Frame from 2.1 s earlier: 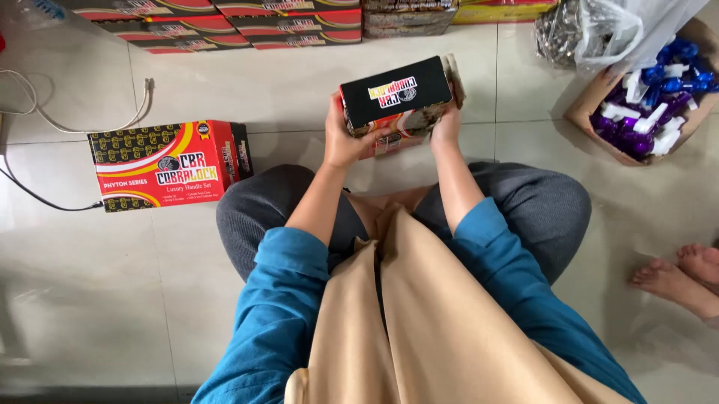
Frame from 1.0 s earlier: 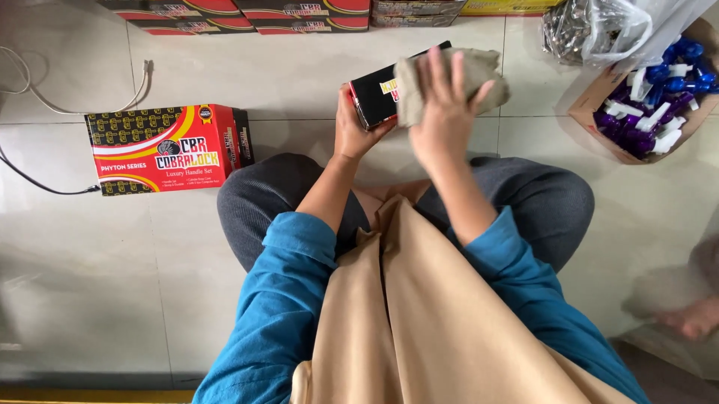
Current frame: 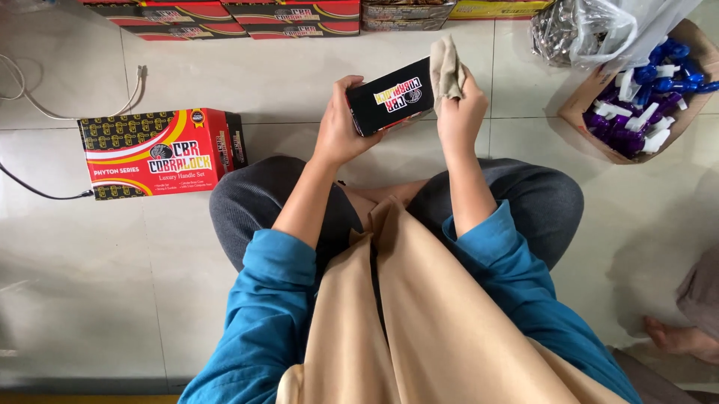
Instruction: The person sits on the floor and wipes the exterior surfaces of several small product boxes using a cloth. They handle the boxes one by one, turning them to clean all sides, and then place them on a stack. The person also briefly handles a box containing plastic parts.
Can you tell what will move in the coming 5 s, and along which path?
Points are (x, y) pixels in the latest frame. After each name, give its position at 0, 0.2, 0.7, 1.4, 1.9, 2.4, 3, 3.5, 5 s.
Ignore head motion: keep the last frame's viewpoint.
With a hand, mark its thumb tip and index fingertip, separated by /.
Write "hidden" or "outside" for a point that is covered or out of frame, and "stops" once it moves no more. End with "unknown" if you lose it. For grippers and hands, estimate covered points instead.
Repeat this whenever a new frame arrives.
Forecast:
red and black Cobralock box: (395, 97) (399, 101) (399, 106) (349, 125) (349, 125) (348, 124) (353, 125) (357, 125) (358, 133)
beige wiping cloth: (447, 71) (449, 78) (431, 127) (386, 104) (400, 105) (376, 110) (409, 107) (387, 149) (418, 105)
left hand: (385, 131)/(358, 82) (379, 137)/(359, 90) (403, 125)/(403, 84) (351, 154)/(336, 108) (338, 156)/(316, 113) (328, 161)/(305, 116) (331, 160)/(302, 119) (333, 157)/(298, 119) (343, 160)/(363, 151)
right hand: (451, 79)/(452, 59) (454, 71)/(449, 59) (436, 95)/(437, 95) (372, 108)/(371, 87) (395, 102)/(395, 79) (351, 121)/(350, 92) (415, 91)/(392, 87) (414, 89)/(386, 87) (406, 102)/(409, 91)

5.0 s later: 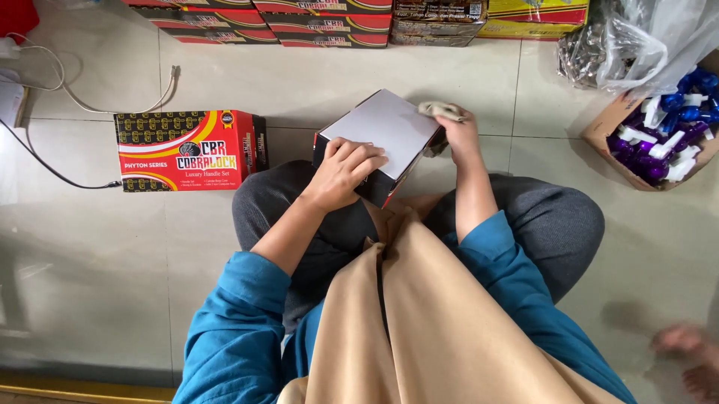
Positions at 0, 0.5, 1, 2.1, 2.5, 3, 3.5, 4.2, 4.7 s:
red and black Cobralock box: (380, 141) (386, 145) (384, 149) (389, 147) (391, 148) (395, 140) (383, 118) (394, 111) (164, 46)
beige wiping cloth: (440, 118) (412, 148) (428, 134) (398, 138) (392, 133) (468, 194) (456, 185) (447, 191) (287, 144)
left hand: (365, 167)/(386, 159) (385, 183)/(393, 183) (386, 180)/(394, 179) (383, 173)/(395, 169) (373, 172)/(396, 163) (371, 170)/(395, 150) (342, 131)/(322, 113) (352, 172)/(302, 96) (133, 122)/(94, 116)
right hand: (428, 114)/(432, 103) (393, 166)/(382, 143) (394, 136)/(396, 117) (399, 148)/(387, 153) (385, 165)/(380, 126) (470, 166)/(464, 164) (458, 121)/(449, 119) (467, 132)/(447, 124) (258, 75)/(263, 71)

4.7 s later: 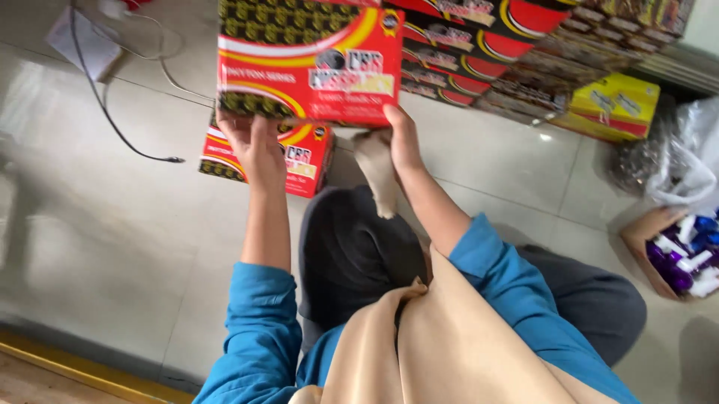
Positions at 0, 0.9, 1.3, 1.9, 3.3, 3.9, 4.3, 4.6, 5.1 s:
red and black Cobralock box: (310, 58) outside outside hidden hidden hidden hidden hidden hidden
red and black Cobralock box: (270, 153) (270, 153) (270, 153) (270, 153) (455, 162) (461, 170) stops
beige wiping cloth: (376, 168) (336, 80) (337, 71) (424, 213) (500, 230) (519, 215) (523, 179) (454, 195) (506, 157)
left hand: (259, 113)/(225, 99) outside outside (246, 97)/(218, 84) (424, 156)/(400, 141) (424, 175)/(406, 169) (417, 184)/(403, 170) (408, 175)/(403, 176) (415, 170)/(406, 166)
right hand: (379, 104)/(373, 100) (368, 26)/(358, 36) (370, 13)/(358, 38) (407, 171)/(388, 175) (482, 191)/(484, 185) (516, 198)/(551, 172) (503, 187)/(509, 150) (441, 210)/(429, 188) (481, 162)/(492, 135)

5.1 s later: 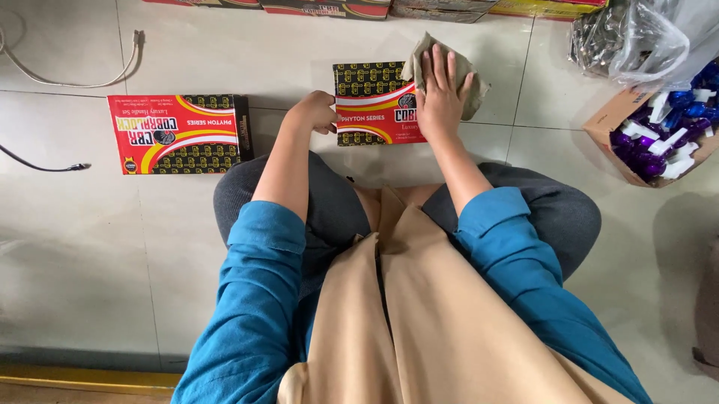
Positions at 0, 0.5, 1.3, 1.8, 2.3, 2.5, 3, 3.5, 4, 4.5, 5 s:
beige wiping cloth: (445, 76) (429, 105) (465, 119) (449, 102) (365, 79) (367, 94) (368, 91) (406, 151) (361, 145) (411, 116) (414, 70)
left hand: (346, 117)/(337, 113) (342, 116)/(336, 112) (339, 114)/(340, 111) (341, 118)/(337, 78) (334, 116)/(339, 110) (332, 115)/(338, 113) (335, 122)/(330, 110) (334, 84)/(339, 57) (329, 75)/(341, 61) (298, 70)/(314, 68) (314, 72)/(310, 61)
right hand: (418, 89)/(423, 52) (400, 107)/(415, 79) (451, 123)/(452, 137) (424, 106)/(448, 74) (354, 98)/(330, 66) (356, 112)/(331, 87) (357, 109)/(334, 80) (396, 161)/(379, 135) (342, 163)/(333, 133) (392, 126)/(389, 93) (387, 75)/(400, 44)

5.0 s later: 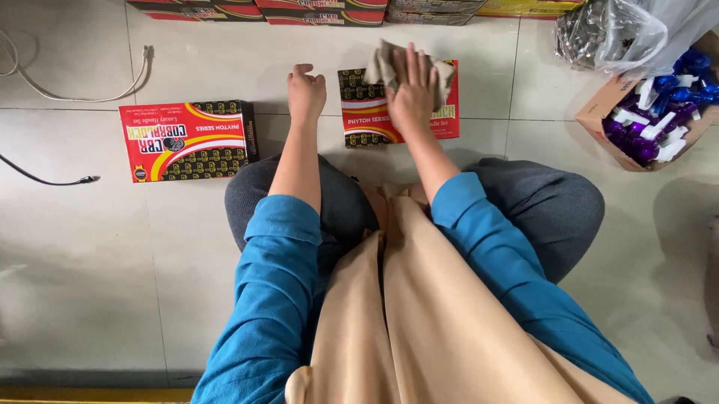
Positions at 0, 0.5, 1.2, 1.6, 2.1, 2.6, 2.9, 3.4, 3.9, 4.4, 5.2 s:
red and black Cobralock box: (399, 104) (401, 107) (399, 105) (410, 92) (419, 90) (421, 94) (417, 92) (419, 93) (406, 97) (396, 97) (422, 76)
beige wiping cloth: (410, 72) (465, 92) (473, 72) (488, 61) (432, 67) (453, 86) (459, 87) (450, 78) (481, 72) (472, 87) (424, 72)
left hand: (316, 78)/(311, 69) (373, 98)/(345, 80) (369, 103)/(344, 78) (379, 117)/(356, 69) (383, 119)/(361, 69) (384, 123)/(364, 74) (381, 122)/(363, 74) (379, 122)/(366, 73) (352, 121)/(353, 78) (410, 121)/(415, 69) (398, 108)/(377, 84)
right hand: (385, 78)/(396, 48) (458, 100)/(449, 116) (466, 80)/(450, 86) (482, 72)/(471, 71) (432, 91)/(434, 76) (432, 88)/(445, 58) (438, 91)/(457, 60) (433, 77)/(444, 53) (484, 74)/(471, 79) (472, 86)/(467, 82) (391, 94)/(398, 49)

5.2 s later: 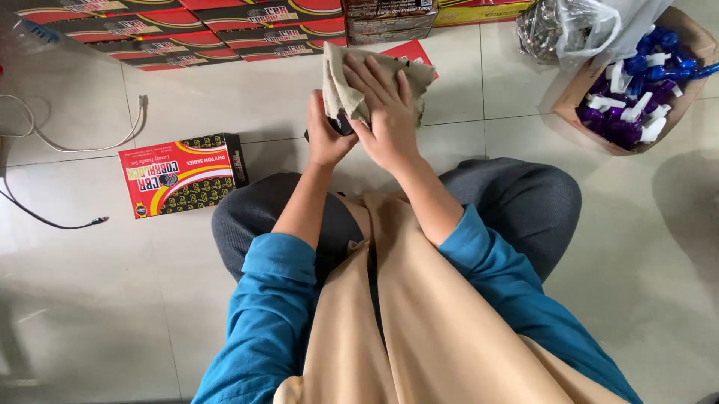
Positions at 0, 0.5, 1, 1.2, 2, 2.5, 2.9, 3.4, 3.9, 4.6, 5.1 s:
red and black Cobralock box: (376, 90) (375, 94) (365, 100) (359, 101) (372, 106) (372, 105) (340, 120) (349, 115) (348, 111) (365, 127) (351, 120)
beige wiping cloth: (373, 85) (413, 75) (409, 45) (402, 92) (418, 88) (420, 91) (403, 90) (404, 128) (379, 163) (422, 119) (411, 109)
left hand: (359, 121)/(338, 102) (366, 127)/(336, 103) (350, 135)/(319, 109) (347, 139)/(314, 106) (364, 137)/(323, 84) (393, 119)/(383, 70) (347, 145)/(334, 101) (330, 144)/(290, 109) (326, 151)/(279, 113) (350, 162)/(374, 133) (317, 132)/(278, 125)
right hand: (347, 109)/(344, 69) (395, 82)/(394, 46) (406, 61)/(416, 91) (405, 84)/(393, 83) (412, 87)/(406, 69) (401, 91)/(398, 87) (393, 91)/(393, 96) (408, 103)/(391, 113) (367, 155)/(391, 172) (413, 104)/(405, 109) (393, 101)/(412, 106)

